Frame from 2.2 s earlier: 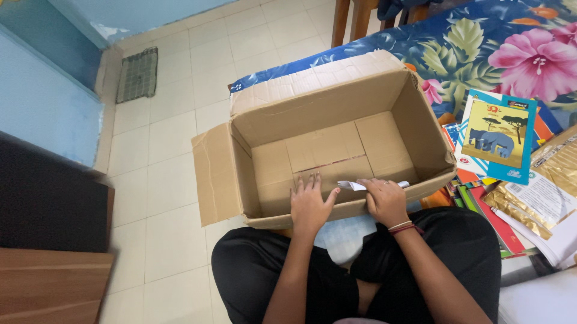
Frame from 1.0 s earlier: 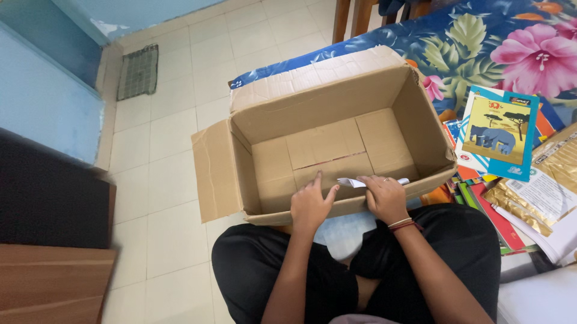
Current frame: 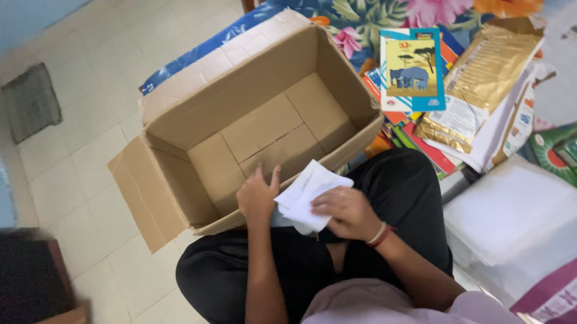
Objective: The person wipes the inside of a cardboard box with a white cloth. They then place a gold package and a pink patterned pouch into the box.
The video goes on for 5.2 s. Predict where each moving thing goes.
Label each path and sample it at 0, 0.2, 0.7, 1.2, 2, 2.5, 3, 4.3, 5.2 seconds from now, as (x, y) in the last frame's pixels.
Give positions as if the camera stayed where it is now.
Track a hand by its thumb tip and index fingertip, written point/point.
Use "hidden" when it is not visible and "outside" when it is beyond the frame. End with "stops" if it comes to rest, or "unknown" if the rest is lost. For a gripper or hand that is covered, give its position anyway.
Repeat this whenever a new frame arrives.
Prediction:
small folded white paper: (308, 194) (304, 206) (302, 220) (297, 216) stops
gold paper-ream package: (482, 90) (482, 90) (482, 90) (482, 90) (492, 81) (490, 80) (479, 86) outside (295, 128)
stack of white paper sheets: (494, 131) (494, 131) (494, 131) (494, 131) (506, 105) hidden hidden (553, 66) hidden
left hand: (278, 169)/(259, 162) (279, 170)/(260, 161) (275, 173)/(256, 164) (267, 172)/(251, 164) (464, 152)/(467, 121) (463, 159)/(468, 131) (471, 155)/(472, 125) (404, 133)/(396, 114) (276, 133)/(221, 104)
right hand: (325, 215)/(315, 211) (310, 232)/(298, 226) (317, 233)/(303, 212) (458, 130)/(468, 125) (504, 131)/(507, 127) (496, 118)/(492, 120) (490, 110)/(492, 112) outside (317, 96)/(323, 71)

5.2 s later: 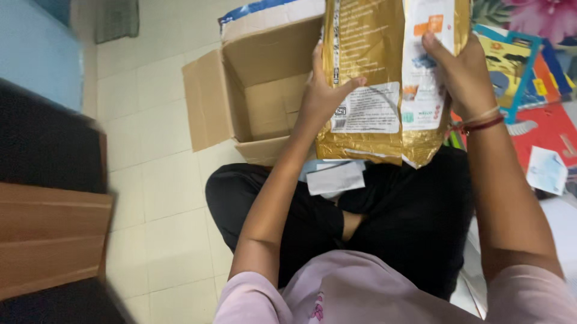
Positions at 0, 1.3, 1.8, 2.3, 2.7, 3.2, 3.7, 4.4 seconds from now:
gold paper-ream package: (389, 76) (283, 107) (282, 110) (281, 111) (281, 111) (279, 112) (280, 109) (276, 106)
left hand: (364, 81)/(320, 43) (280, 125)/(253, 100) (264, 108)/(260, 105) (267, 116)/(274, 84) (265, 119)/(275, 86) (267, 91)/(271, 83) (274, 113)/(285, 89) (280, 119)/(284, 111)
right hand: (421, 51)/(432, 31) (298, 112)/(313, 96) (292, 116)/(306, 98) (290, 117)/(308, 99) (303, 81)/(307, 79) (295, 84)/(296, 77) (293, 94)/(302, 81) (298, 114)/(304, 100)

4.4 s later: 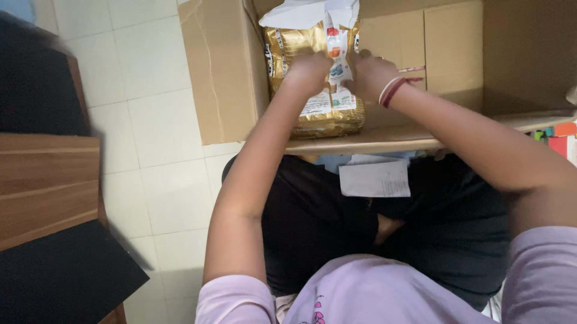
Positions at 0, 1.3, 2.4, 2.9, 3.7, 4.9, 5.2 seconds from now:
gold paper-ream package: (314, 67) (423, 92) (555, 280) outside outside outside outside
stack of white paper sheets: hidden hidden (447, 248) (450, 209) (486, 247) (504, 239) (503, 236)
left hand: (316, 85)/(323, 72) (334, 85)/(353, 68) (390, 165)/(426, 180) (378, 163)/(413, 178) (386, 169)/(435, 181) (429, 194)/(439, 178) (429, 199)/(438, 179)
right hand: (344, 86)/(355, 62) (396, 65)/(411, 30) (571, 278)/outside (434, 261)/(458, 247) (419, 215)/(434, 193) (513, 226)/(532, 221) (509, 225)/(512, 221)

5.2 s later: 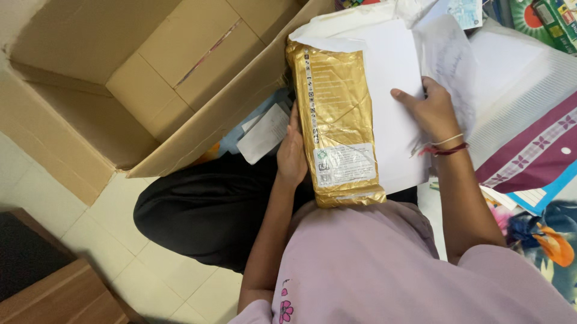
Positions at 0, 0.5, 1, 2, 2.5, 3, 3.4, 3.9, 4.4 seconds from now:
gold paper-ream package: (347, 115) (345, 119) (340, 114) (285, 119) (369, 123) stops
stack of white paper sheets: (388, 108) (385, 110) (378, 106) (365, 112) (383, 100) (396, 66) (407, 52) (436, 92) (430, 52)
left hand: (289, 124)/(301, 99) (297, 125)/(294, 103) (413, 173)/(406, 128) (329, 113)/(293, 98) (336, 103)/(317, 90) (319, 79)/(311, 70) (327, 75)/(315, 53) (367, 117)/(314, 54) (343, 94)/(307, 62)
right hand: (394, 94)/(403, 86) (391, 94)/(390, 87) (392, 96)/(392, 82) (400, 101)/(403, 81) (427, 109)/(422, 79) (439, 77)/(482, 37) (453, 74)/(531, 54) (470, 106)/(515, 39) (492, 76)/(513, 43)

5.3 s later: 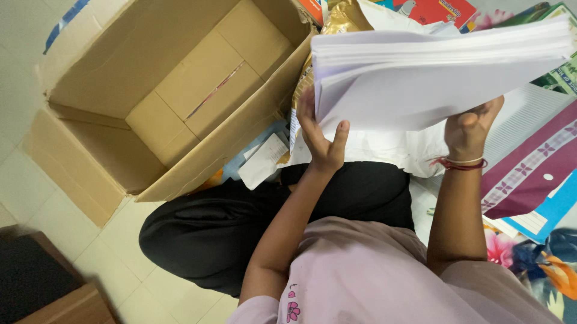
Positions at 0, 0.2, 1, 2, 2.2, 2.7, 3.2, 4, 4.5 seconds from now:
gold paper-ream package: (370, 140) (370, 140) (370, 140) (370, 140) (370, 140) (370, 140) (350, 103) (278, 145) (285, 140)
stack of white paper sheets: (428, 72) (436, 74) (432, 68) (448, 92) (437, 86) (433, 117) (467, 126) (357, 128) (360, 125)
left hand: (345, 122)/(306, 91) (346, 125)/(314, 87) (347, 120)/(319, 96) (374, 142)/(348, 128) (386, 136)/(352, 116) (394, 151)/(400, 129) (325, 127)/(342, 94) (247, 154)/(233, 125) (254, 157)/(243, 130)
right hand: (466, 122)/(473, 81) (451, 111)/(486, 72) (470, 114)/(462, 89) (507, 117)/(496, 109) (511, 100)/(504, 99) (434, 104)/(412, 109) (428, 114)/(413, 122) (390, 92)/(382, 101) (391, 97)/(392, 107)

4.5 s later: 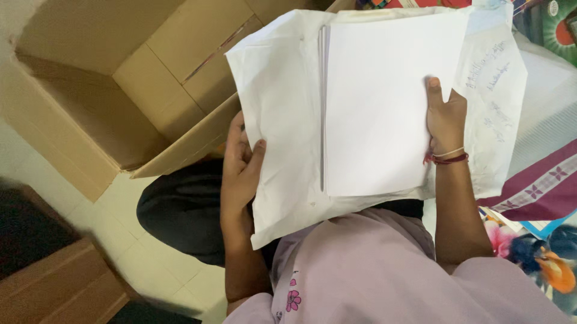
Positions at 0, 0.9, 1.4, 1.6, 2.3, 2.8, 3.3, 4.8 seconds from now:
gold paper-ream package: (302, 121) (319, 120) (376, 118) (376, 121) (391, 118) (377, 125) (395, 132) (403, 156)
stack of white paper sheets: (386, 106) (378, 117) (417, 107) (418, 101) (419, 105) (419, 105) hidden hidden
left hand: (265, 142)/(254, 108) (311, 149)/(304, 107) (399, 135)/(398, 97) (407, 148)/(407, 118) (404, 177)/(409, 131) (412, 184)/(416, 132) (409, 183)/(408, 131) (395, 163)/(352, 104)
right hand: (429, 76)/(424, 86) (423, 85)/(419, 99) (438, 82)/(425, 85) (443, 86)/(430, 88) (492, 102)/(522, 95) (423, 129)/(421, 122) (402, 139)/(402, 120) (398, 143)/(402, 122)

